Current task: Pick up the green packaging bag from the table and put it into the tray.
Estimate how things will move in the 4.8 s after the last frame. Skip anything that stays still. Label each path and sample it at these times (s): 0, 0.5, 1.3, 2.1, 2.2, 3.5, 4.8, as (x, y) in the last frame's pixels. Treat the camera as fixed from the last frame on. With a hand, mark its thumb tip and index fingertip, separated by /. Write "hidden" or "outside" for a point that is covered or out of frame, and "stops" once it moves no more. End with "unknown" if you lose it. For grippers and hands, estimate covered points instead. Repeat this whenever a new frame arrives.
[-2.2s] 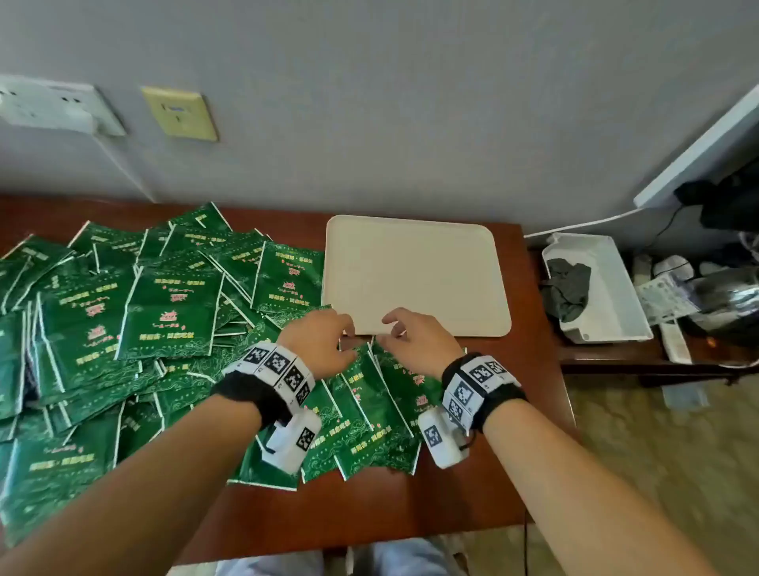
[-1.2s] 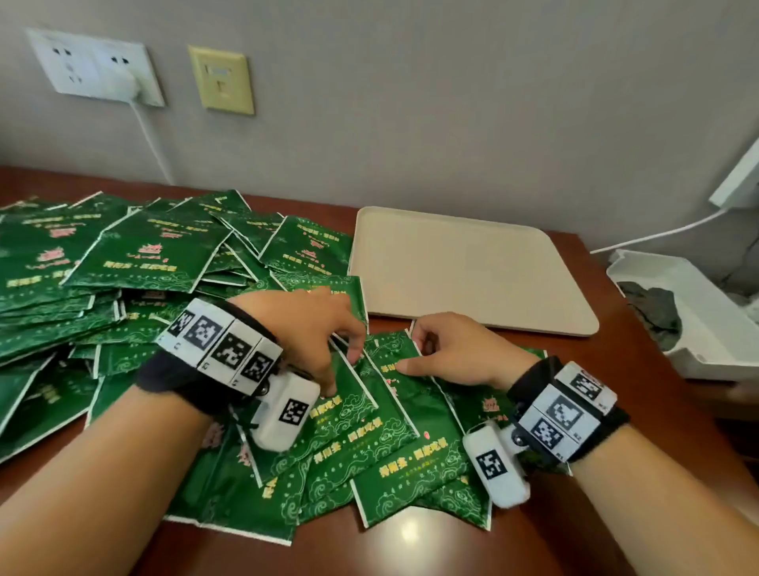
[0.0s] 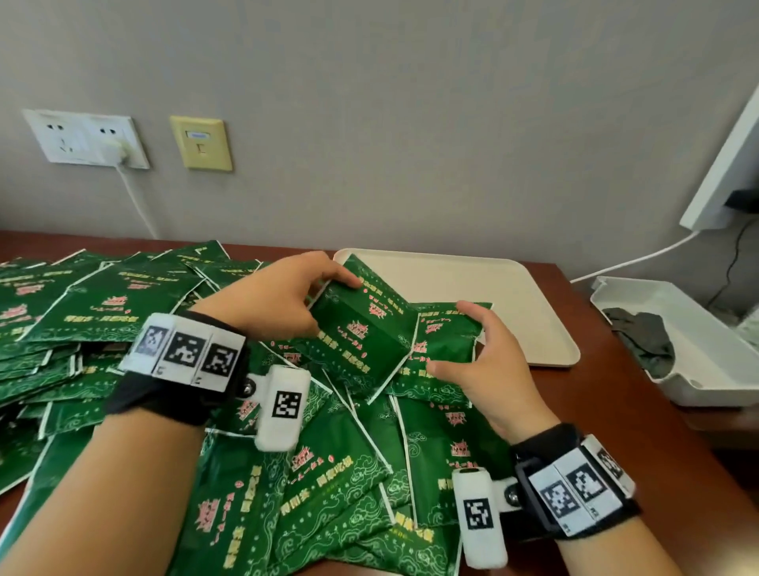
green packaging bag: (359, 327) (357, 283) (345, 297) (371, 236) (367, 250) (373, 263) (371, 271)
green packaging bag: (439, 350) (432, 348) (425, 373) (424, 285) (434, 281) (431, 268) (437, 281)
green packaging bag: (318, 457) (318, 457) (318, 457) (318, 457) (318, 457) (318, 457) (333, 476)
green packaging bag: (451, 451) (451, 451) (451, 451) (451, 451) (451, 451) (451, 451) (451, 427)
left hand: (318, 332)/(363, 286) (340, 265)/(342, 262) (323, 273)/(341, 267) (355, 234)/(363, 221) (353, 245)/(362, 234) (392, 294)/(388, 265) (361, 441)/(377, 410)
right hand: (424, 366)/(452, 303) (444, 328)/(449, 325) (435, 369)/(438, 334) (427, 281)/(421, 262) (437, 276)/(434, 261) (439, 279)/(409, 263) (435, 423)/(424, 371)

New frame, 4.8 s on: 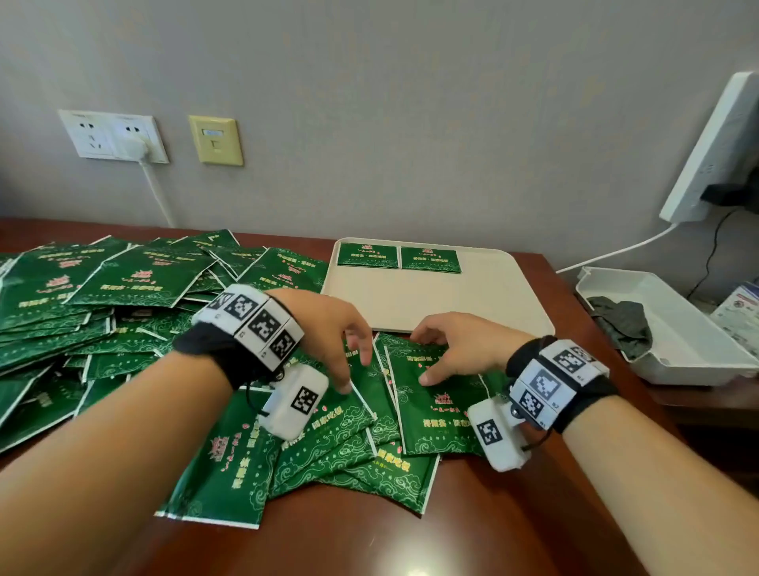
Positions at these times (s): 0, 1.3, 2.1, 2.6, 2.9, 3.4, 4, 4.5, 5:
green packaging bag: (326, 418) (346, 338) (331, 314) (336, 343) (339, 335) (380, 282) (389, 282) (388, 281) (370, 277)
green packaging bag: (440, 401) (438, 327) (411, 363) (415, 374) (416, 378) (463, 265) (488, 264) stops
left hand: (351, 391)/(366, 368) (336, 297)/(338, 283) (322, 290)/(322, 286) (342, 326)/(323, 304) (332, 341)/(336, 301) (365, 262)/(369, 254) (386, 282)/(385, 270) (420, 317)/(426, 284) (408, 314)/(402, 287)
right hand: (418, 382)/(411, 341) (449, 319)/(438, 303) (414, 345)/(412, 331) (414, 354)/(429, 328) (419, 350)/(423, 349) (491, 252)/(492, 246) (500, 271)/(510, 259) (490, 276)/(491, 254) (468, 286)/(466, 267)

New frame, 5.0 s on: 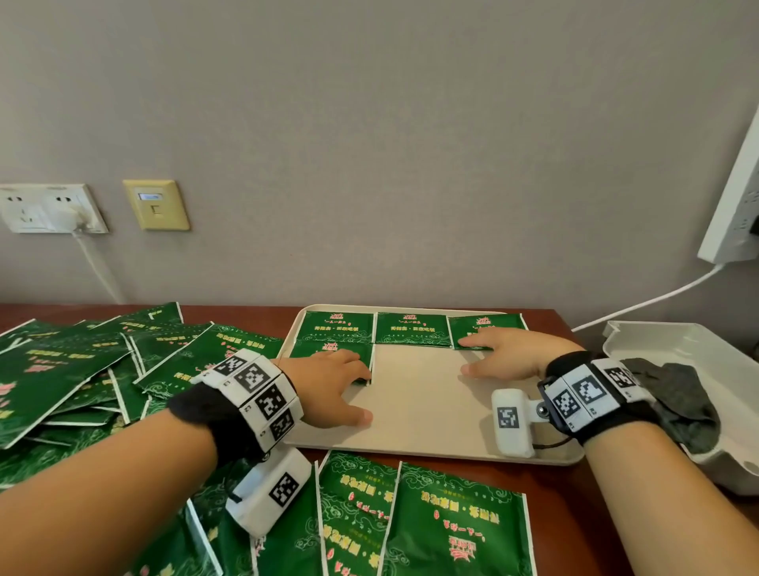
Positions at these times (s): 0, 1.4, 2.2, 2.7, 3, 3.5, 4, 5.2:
green packaging bag: hidden (292, 572) (298, 558) (252, 434) (218, 446) (298, 532) (304, 533) (416, 359)
green packaging bag: (458, 528) (458, 528) (470, 553) (463, 464) (483, 471) (424, 537) outside (497, 361)
left hand: (373, 416)/(372, 371) (350, 400)/(354, 379) (286, 537)/(294, 465) (199, 362)/(181, 337) (210, 396)/(215, 362) (269, 513)/(293, 457) (303, 548)/(313, 449) (383, 365)/(395, 337)
right hand: (458, 365)/(457, 336) (426, 371)/(424, 349) outside/(469, 520) (475, 442)/(483, 444) (477, 440)/(482, 406) (411, 532)/(465, 501) outside/(409, 545) (526, 359)/(537, 341)

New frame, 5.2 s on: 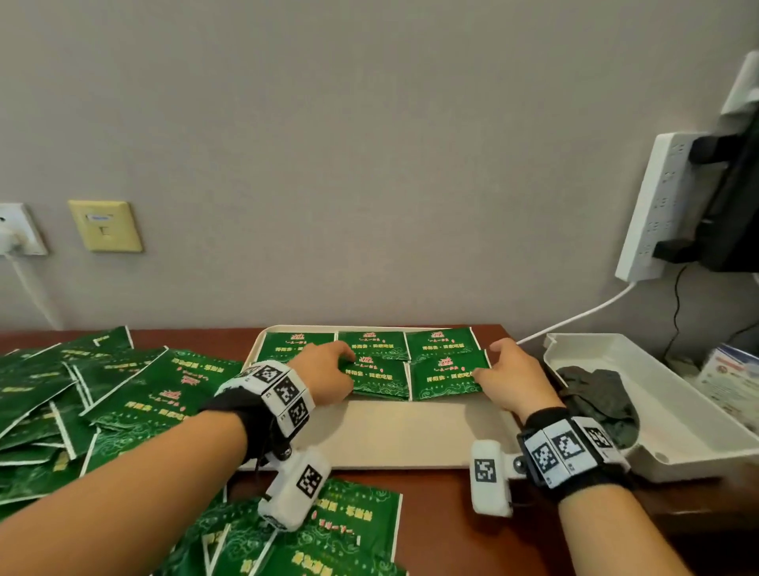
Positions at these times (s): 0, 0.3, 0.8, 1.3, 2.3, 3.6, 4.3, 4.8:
green packaging bag: (451, 374) (440, 378) (446, 379) (443, 382) (442, 388) stops
green packaging bag: hidden hidden hidden hidden outside (224, 538) (218, 557) (211, 560)
green packaging bag: outside outside outside outside outside (350, 550) outside (326, 534)
left hand: (344, 383)/(356, 356) (372, 400)/(380, 360) (393, 428)/(388, 377) (373, 399)/(382, 366) outside/(240, 575) (201, 489)/(227, 438) (202, 524)/(230, 494) (216, 456)/(225, 446)
right hand: (475, 372)/(485, 354) (434, 384)/(429, 347) (420, 423)/(412, 386) (413, 408)/(411, 368) outside/(320, 544) (434, 476)/(407, 410) (376, 542)/(368, 499) (389, 455)/(391, 437)

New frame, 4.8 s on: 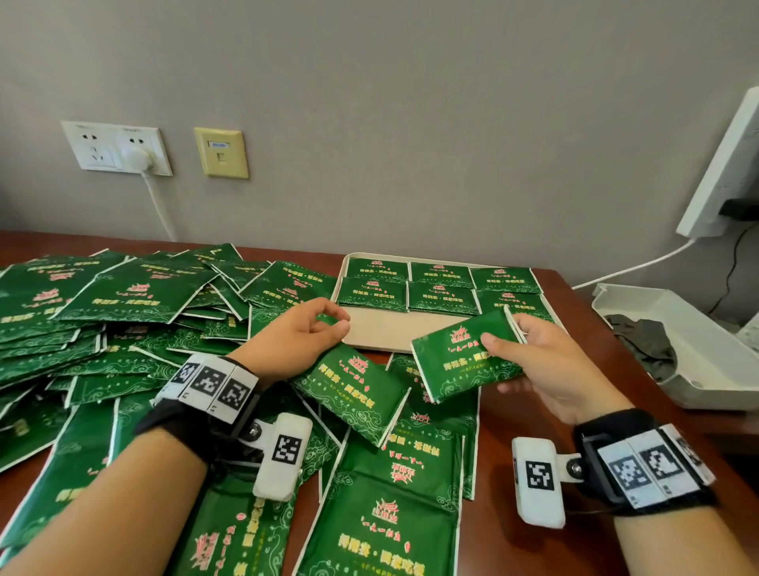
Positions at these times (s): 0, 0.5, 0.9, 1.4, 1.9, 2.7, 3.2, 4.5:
green packaging bag: (353, 390) (360, 379) (372, 333) (379, 321) (380, 325) (378, 327) stops
green packaging bag: (467, 353) (459, 362) (466, 324) (453, 329) (444, 332) (441, 333) (443, 334) (451, 334)
green packaging bag: (389, 501) (389, 501) (389, 501) (389, 501) (389, 501) (389, 501) (389, 501) (394, 536)
left hand: (350, 326)/(353, 321) (348, 366)/(363, 339) (361, 298)/(364, 297) (377, 302)/(376, 281) (352, 350)/(383, 326) (369, 336)/(379, 319) (375, 336)/(381, 316) (258, 515)/(282, 446)
right hand: (480, 338)/(479, 329) (469, 355)/(466, 318) (477, 320)/(487, 294) (459, 321)/(468, 302) (447, 346)/(454, 323) (445, 344)/(443, 323) (447, 348)/(446, 323) (408, 475)/(407, 421)

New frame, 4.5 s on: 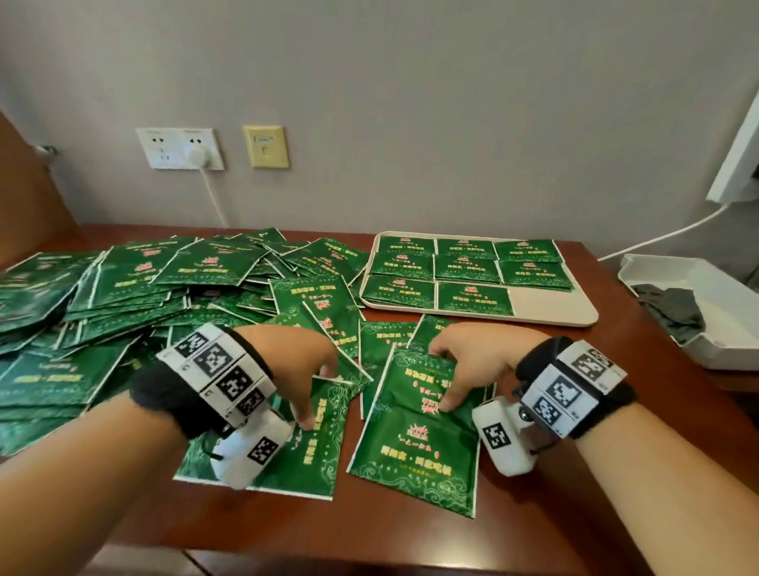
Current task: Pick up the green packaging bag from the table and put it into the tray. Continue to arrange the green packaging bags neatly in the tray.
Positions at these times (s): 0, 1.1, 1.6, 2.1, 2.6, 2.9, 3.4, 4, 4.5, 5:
green packaging bag: (291, 439) (384, 318) (378, 319) (389, 305) (437, 239) (446, 237) (416, 221) (409, 244) stops
green packaging bag: (421, 428) (459, 353) (451, 365) (458, 351) (555, 290) (550, 299) (547, 303) (542, 293) (569, 286) (569, 286)
left hand: (315, 426)/(330, 382) (378, 310)/(372, 306) (374, 319)/(358, 276) (373, 319)/(377, 279) (418, 246)/(420, 218) (429, 241)/(431, 223) (399, 220)/(401, 208) (393, 240)/(393, 230) (406, 265)/(404, 261) (398, 364)/(409, 314)
right hand: (434, 403)/(433, 365) (453, 361)/(459, 326) (449, 370)/(456, 315) (469, 324)/(476, 322) (583, 279)/(574, 283) (565, 295)/(569, 292) (557, 305)/(576, 289) (550, 287)/(552, 287) (500, 301)/(504, 298) (459, 378)/(465, 314)

